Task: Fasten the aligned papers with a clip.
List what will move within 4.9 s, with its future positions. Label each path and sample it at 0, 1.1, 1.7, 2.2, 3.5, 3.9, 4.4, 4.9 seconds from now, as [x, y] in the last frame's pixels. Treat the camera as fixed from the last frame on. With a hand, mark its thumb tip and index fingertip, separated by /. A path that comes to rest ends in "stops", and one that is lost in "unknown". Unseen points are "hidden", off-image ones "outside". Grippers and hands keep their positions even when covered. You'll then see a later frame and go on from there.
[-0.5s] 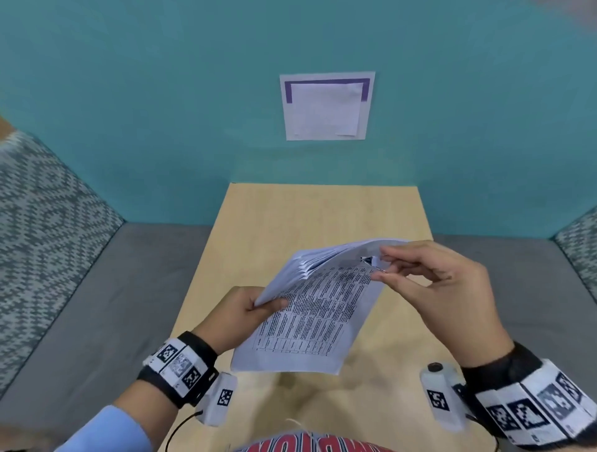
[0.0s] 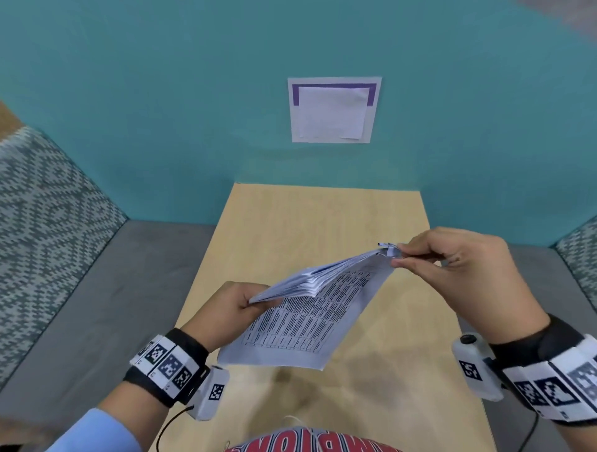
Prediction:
stack of printed papers: [308, 308] [312, 315] [334, 313] [337, 311] [346, 323] [325, 312] [323, 321] [320, 313]
light blue binder clip: [391, 250] [357, 252] [355, 263] [356, 259] [382, 239] [339, 233] [340, 267] [332, 260]
left hand: [279, 298]/[258, 315] [288, 318]/[293, 310] [358, 268]/[357, 255] [357, 265]/[355, 260] [313, 297]/[318, 285] [298, 284]/[293, 276] [285, 317]/[290, 303] [284, 313]/[288, 300]
right hand: [398, 262]/[402, 257] [365, 261]/[363, 259] [364, 271]/[356, 264] [372, 267]/[363, 258] [400, 241]/[396, 235] [363, 332]/[355, 311] [356, 342]/[352, 327] [348, 330]/[354, 321]

